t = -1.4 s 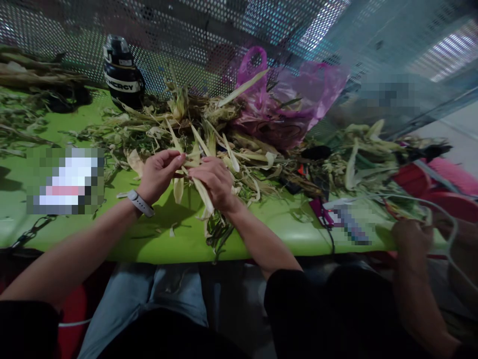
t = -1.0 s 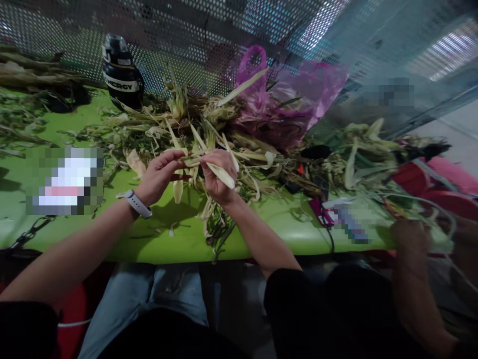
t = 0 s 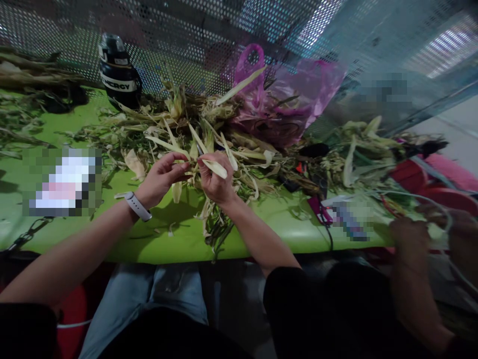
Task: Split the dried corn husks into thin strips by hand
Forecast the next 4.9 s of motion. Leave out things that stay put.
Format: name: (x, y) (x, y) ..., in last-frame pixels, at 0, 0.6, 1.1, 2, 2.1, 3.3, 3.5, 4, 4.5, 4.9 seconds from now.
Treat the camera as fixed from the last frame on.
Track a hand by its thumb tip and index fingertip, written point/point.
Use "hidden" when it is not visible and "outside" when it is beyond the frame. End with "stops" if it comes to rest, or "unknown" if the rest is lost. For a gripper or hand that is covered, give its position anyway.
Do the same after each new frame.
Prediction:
pale corn husk strip: (194, 162) (192, 160) (194, 157) (178, 159) (177, 161) (187, 162) (191, 164) stops
left hand: (191, 166)/(186, 162) (192, 170)/(190, 162) (191, 164)/(185, 162) (177, 157)/(174, 156) (177, 158)/(175, 157) (188, 166)/(185, 167) (193, 172)/(192, 169) (193, 170)/(184, 164) (188, 168)/(187, 162) (189, 170)/(189, 163)
right hand: (199, 166)/(197, 160) (199, 165)/(197, 161) (205, 150)/(207, 145) (185, 174)/(180, 171) (185, 177)/(179, 172) (193, 169)/(187, 165) (196, 161)/(196, 160) (194, 160)/(193, 157) (194, 165)/(193, 162) (191, 169)/(193, 164)

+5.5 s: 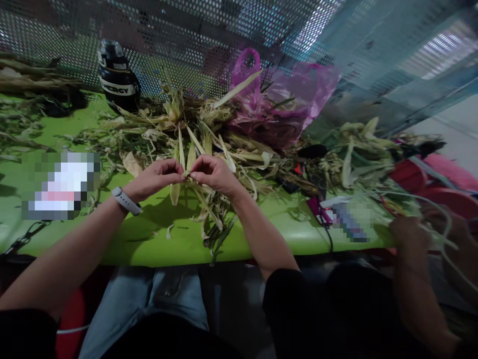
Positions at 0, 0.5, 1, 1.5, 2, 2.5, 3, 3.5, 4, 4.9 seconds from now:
left hand: (187, 179)/(184, 178) (187, 170)/(181, 171) (177, 161)/(169, 159) (179, 168)/(173, 163) (180, 168)/(170, 161) (180, 167)/(169, 161) (180, 168)/(170, 160) (182, 168)/(171, 162) (183, 169)/(172, 162) (184, 173)/(175, 162)
right hand: (188, 177)/(193, 173) (193, 176)/(194, 174) (194, 169)/(184, 158) (189, 182)/(191, 179) (188, 163)/(193, 168) (190, 170)/(196, 177) (191, 171)/(195, 178) (184, 168)/(194, 178) (190, 172)/(197, 186) (185, 172)/(191, 180)

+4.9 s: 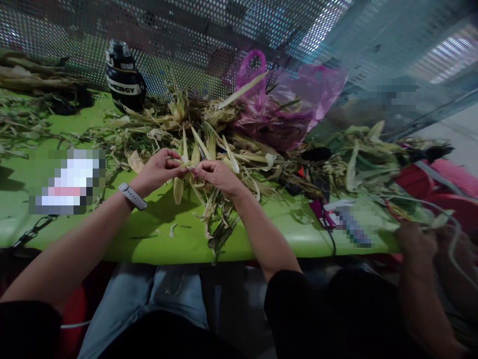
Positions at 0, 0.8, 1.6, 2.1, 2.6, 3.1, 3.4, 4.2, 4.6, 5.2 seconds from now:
pale corn husk strip: (190, 169) (193, 173) (193, 171) (189, 168) (185, 168) (187, 172) (185, 159) (185, 159) (182, 161) (176, 152)
left hand: (188, 171)/(179, 160) (194, 179)/(195, 179) (191, 179)/(189, 177) (187, 169)/(185, 170) (181, 163)/(179, 165) (188, 164)/(179, 176) (184, 161)/(184, 164) (186, 161)/(187, 162) (185, 158)/(187, 163) (178, 151)/(180, 152)
right hand: (189, 171)/(195, 179) (188, 163)/(192, 166) (169, 93)/(175, 113) (167, 151)/(179, 158) (181, 150)/(186, 169) (194, 153)/(200, 160) (188, 167)/(195, 174) (168, 181)/(173, 187) (166, 191)/(174, 194) (168, 188)/(177, 195)

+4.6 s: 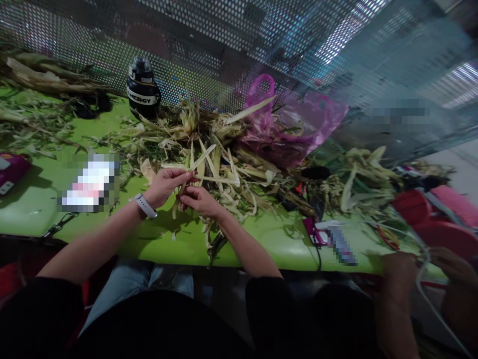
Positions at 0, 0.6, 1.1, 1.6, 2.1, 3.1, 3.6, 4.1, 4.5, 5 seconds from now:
left hand: (195, 174)/(195, 176) (190, 167)/(190, 166) (186, 169)/(189, 167) (195, 175)/(191, 181) (191, 170)/(187, 174) (197, 177)/(191, 185) (198, 181)/(194, 186) (193, 170)/(187, 173) (194, 174)/(186, 180) (197, 180)/(195, 183)
right hand: (176, 200)/(181, 202) (178, 199)/(184, 204) (207, 162)/(197, 176) (202, 170)/(203, 172) (213, 166)/(217, 164) (189, 155)/(192, 159) (187, 154)/(187, 158) (195, 176)/(196, 177) (197, 171)/(199, 174) (187, 167)/(186, 169)

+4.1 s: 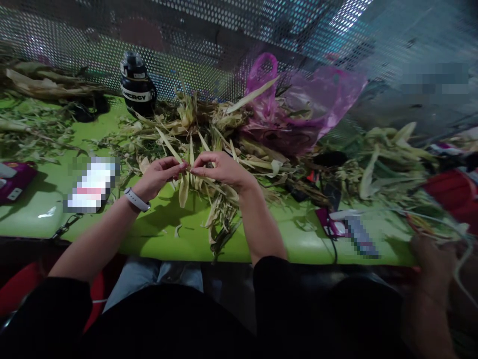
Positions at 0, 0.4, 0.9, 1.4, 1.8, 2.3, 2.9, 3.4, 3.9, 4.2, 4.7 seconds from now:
pale corn husk strip: (186, 168) (188, 170) (191, 172) (181, 156) (176, 158) (176, 156) (177, 155) (178, 156) (188, 160) stops
left hand: (188, 166)/(184, 170) (190, 170)/(183, 176) (193, 176)/(192, 180) (180, 158)/(182, 159) (181, 159)/(180, 159) (177, 157)/(177, 156) (181, 159)/(180, 155) (181, 159)/(181, 155) (184, 163)/(181, 162) (181, 164)/(178, 166) (179, 164)/(181, 164)
right hand: (191, 172)/(193, 173) (194, 167)/(196, 170) (182, 164)/(183, 166) (184, 162)/(187, 168) (174, 178)/(180, 185) (169, 183)/(183, 190) (172, 181)/(176, 187) (171, 187)/(182, 192) (187, 153)/(191, 159) stops

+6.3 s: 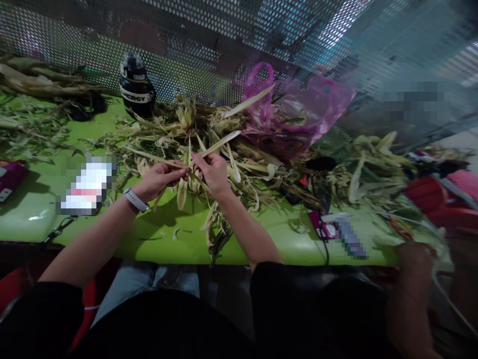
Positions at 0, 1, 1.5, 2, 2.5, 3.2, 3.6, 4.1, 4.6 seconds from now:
pale corn husk strip: (190, 166) (174, 154) (190, 177) (193, 171) (176, 160) (170, 156) (176, 157) (181, 159) (177, 156)
left hand: (189, 172)/(189, 170) (174, 154)/(176, 154) (195, 181)/(189, 190) (192, 177)/(192, 181) (179, 158)/(181, 161) (177, 158)/(175, 154) (179, 162)/(178, 158) (182, 166)/(183, 162) (179, 164)/(176, 159)
right hand: (191, 152)/(194, 160) (190, 157)/(191, 158) (180, 166)/(180, 166) (186, 155)/(188, 158) (163, 180)/(171, 185) (172, 170)/(176, 177) (178, 168)/(182, 171) (183, 162)/(187, 166) (181, 167)/(186, 156)

